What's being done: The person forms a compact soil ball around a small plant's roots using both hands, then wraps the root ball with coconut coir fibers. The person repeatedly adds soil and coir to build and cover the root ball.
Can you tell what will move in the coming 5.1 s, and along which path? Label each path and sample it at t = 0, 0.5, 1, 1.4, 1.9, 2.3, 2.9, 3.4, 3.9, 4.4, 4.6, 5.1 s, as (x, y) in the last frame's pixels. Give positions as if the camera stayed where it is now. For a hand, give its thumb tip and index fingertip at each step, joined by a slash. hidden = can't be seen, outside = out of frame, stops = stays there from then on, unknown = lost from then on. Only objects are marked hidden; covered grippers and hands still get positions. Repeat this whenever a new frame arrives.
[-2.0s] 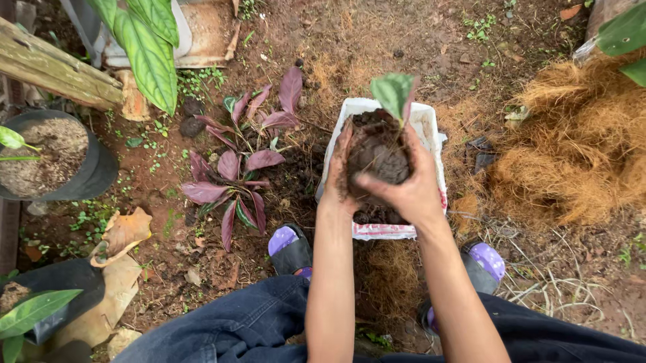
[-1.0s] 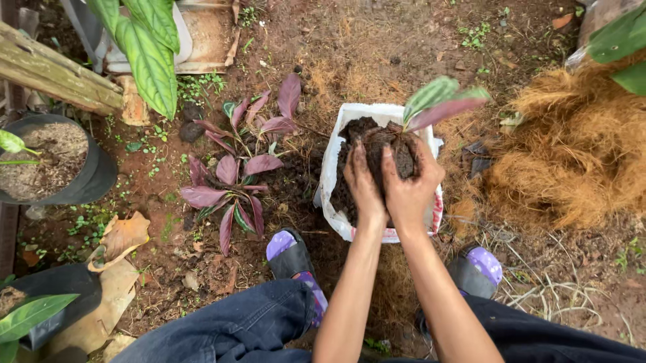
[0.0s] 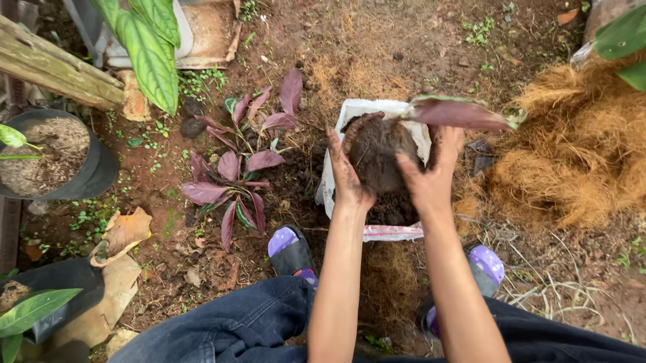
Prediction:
soil ball with small striped-leaf plant: (382, 154) (390, 155) (385, 168) (393, 158) (391, 167) (398, 150) (401, 154) (366, 149) (354, 154) (349, 151) (359, 156) (385, 156)
left hand: (331, 135)/(363, 122) (353, 148)/(369, 124) (346, 137)/(369, 129) (363, 151)/(372, 138) (365, 136)/(370, 122) (371, 144)/(380, 123) (361, 136)/(374, 131) (324, 138)/(344, 126) (320, 143)/(334, 127) (315, 141)/(324, 126) (328, 143)/(336, 128) (368, 142)/(369, 130)
right hand: (393, 153)/(413, 120) (400, 142)/(409, 128) (383, 150)/(395, 126) (403, 143)/(410, 133) (393, 151)/(400, 129) (419, 142)/(424, 111) (417, 147)/(412, 118) (400, 141)/(407, 99) (353, 200)/(358, 172) (391, 182)/(391, 151) (385, 184)/(388, 167) (399, 130)/(390, 126)

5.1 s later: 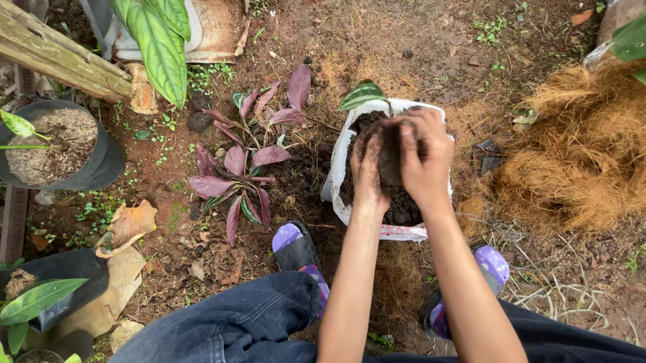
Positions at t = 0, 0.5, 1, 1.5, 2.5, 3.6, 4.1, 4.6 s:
soil ball with small striped-leaf plant: (392, 151) (391, 156) (381, 153) (388, 156) (397, 154) (405, 151) (418, 149) (397, 153)
left hand: (374, 137)/(375, 125) (363, 137)/(366, 126) (356, 140)/(359, 127) (364, 143)/(369, 123) (369, 136)/(370, 127) (384, 140)/(383, 131) (384, 146)/(376, 106) (384, 144)/(380, 131)
right hand: (408, 125)/(398, 121) (431, 144)/(428, 96) (422, 122)/(406, 104) (414, 135)/(420, 111) (382, 167)/(399, 125) (437, 133)/(417, 126) (444, 134)/(439, 122) (429, 135)/(425, 123)

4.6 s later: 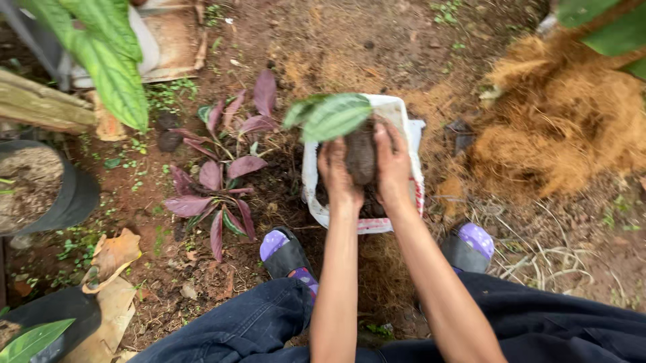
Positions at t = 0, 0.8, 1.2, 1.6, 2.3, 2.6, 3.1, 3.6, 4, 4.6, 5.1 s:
soil ball with small striped-leaf plant: (361, 153) (374, 162) (365, 153) (379, 153) (371, 142) (368, 148) (361, 145) (366, 141) (367, 146) (358, 145) (356, 157)
left hand: (347, 146)/(345, 133) (352, 142)/(346, 130) (336, 137)/(357, 125) (348, 138)/(355, 127) (348, 135)/(352, 123) (323, 127)/(346, 109) (348, 139)/(345, 124) (347, 137)/(349, 121) (326, 146)/(339, 116) (328, 137)/(333, 111) (333, 137)/(347, 128)
right hand: (387, 133)/(385, 122) (381, 139)/(385, 128) (380, 127)/(385, 112) (368, 138)/(383, 125) (368, 136)/(380, 120) (380, 135)/(387, 109) (374, 128)/(376, 117) (384, 127)/(389, 111) (389, 122)/(377, 110) (367, 140)/(380, 115) (366, 129)/(357, 126)

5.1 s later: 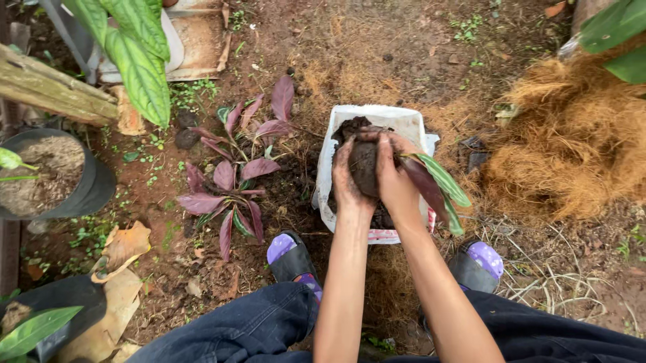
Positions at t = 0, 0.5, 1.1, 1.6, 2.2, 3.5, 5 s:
soil ball with small striped-leaf plant: (369, 164) (373, 156) (365, 158) (339, 156) (348, 158) (372, 161) (364, 159)
left hand: (348, 144)/(361, 135) (321, 138)/(351, 125) (334, 141)/(356, 131) (304, 149)/(332, 128) (316, 151)/(330, 138) (356, 160)/(358, 141) (333, 148)/(342, 132)
right hand: (382, 137)/(373, 134) (370, 161)/(393, 135) (373, 154)/(384, 124) (358, 190)/(367, 150) (358, 188)/(360, 171) (369, 140)/(385, 134) (374, 152)/(404, 117)

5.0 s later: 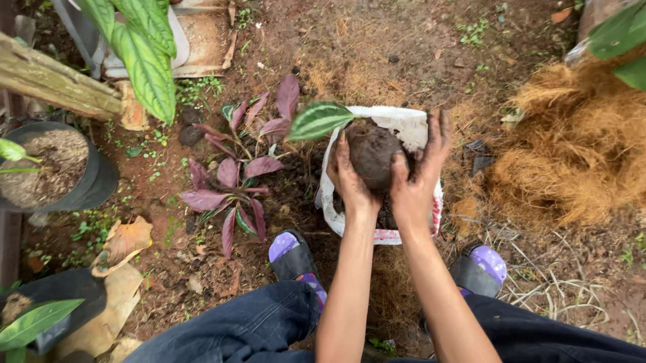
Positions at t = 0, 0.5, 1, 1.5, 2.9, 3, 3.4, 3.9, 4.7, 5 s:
soil ball with small striped-leaf plant: (376, 156) (395, 159) (381, 157) (387, 156) (503, 169) (497, 173) (508, 185) (489, 160) (411, 144) (384, 155)
clump of brown coconut coir fibers: hidden hidden hidden hidden (550, 184) (555, 181) (582, 186) (635, 158) (573, 148) (441, 140)
left hand: (344, 145)/(353, 128) (362, 142)/(377, 134) (347, 146)/(367, 131) (354, 143)/(372, 129) (483, 144)/(496, 144) (482, 144)/(495, 144) (496, 147)/(519, 151) (468, 128)/(489, 129) (378, 136)/(395, 123) (352, 154)/(390, 134)
right hand: (386, 149)/(418, 114) (391, 155)/(410, 131) (378, 156)/(408, 127) (372, 161)/(397, 128) (556, 183)/(556, 195) (577, 187)/(570, 188) (638, 196)/(617, 187) outside (585, 169)/(630, 145) (471, 147)/(502, 131)

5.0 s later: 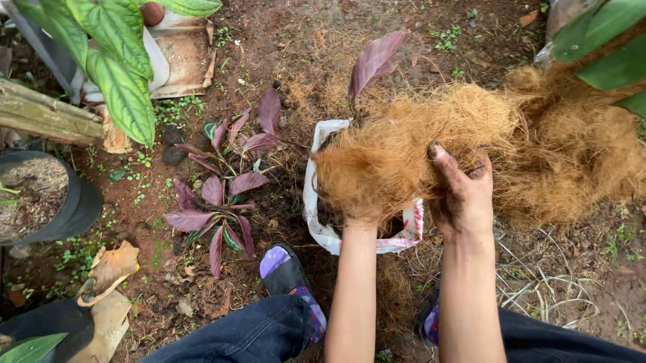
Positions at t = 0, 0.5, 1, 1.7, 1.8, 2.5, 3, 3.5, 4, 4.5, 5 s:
soil ball with small striped-leaf plant: (361, 166) (358, 169) (356, 165) (390, 162) (398, 155) (393, 163) (368, 179) (361, 163) (369, 153) (394, 157) (401, 158)
clump of brown coconut coir fibers: (414, 149) (397, 150) (361, 165) (389, 166) (398, 168) (389, 173) (367, 184) (366, 164) (375, 151) (398, 157) (392, 160)
left hand: (329, 167)/(366, 145) (312, 190)/(335, 156) (323, 193)/(317, 171) (360, 199)/(351, 135) (336, 209)/(330, 124) (388, 196)/(364, 149) (339, 172)/(339, 154) (322, 167)/(297, 143) (336, 145)/(333, 132) (352, 159)/(330, 128) (260, 164)/(277, 114)
right hand: (442, 156)/(472, 138) (419, 147)/(456, 139) (458, 146)/(443, 148) (384, 196)/(421, 133) (393, 183)/(422, 137) (398, 203)/(418, 145) (372, 169)/(397, 146) (341, 182)/(395, 133) (370, 156)/(425, 129) (375, 160)/(417, 127) (400, 177)/(421, 135)

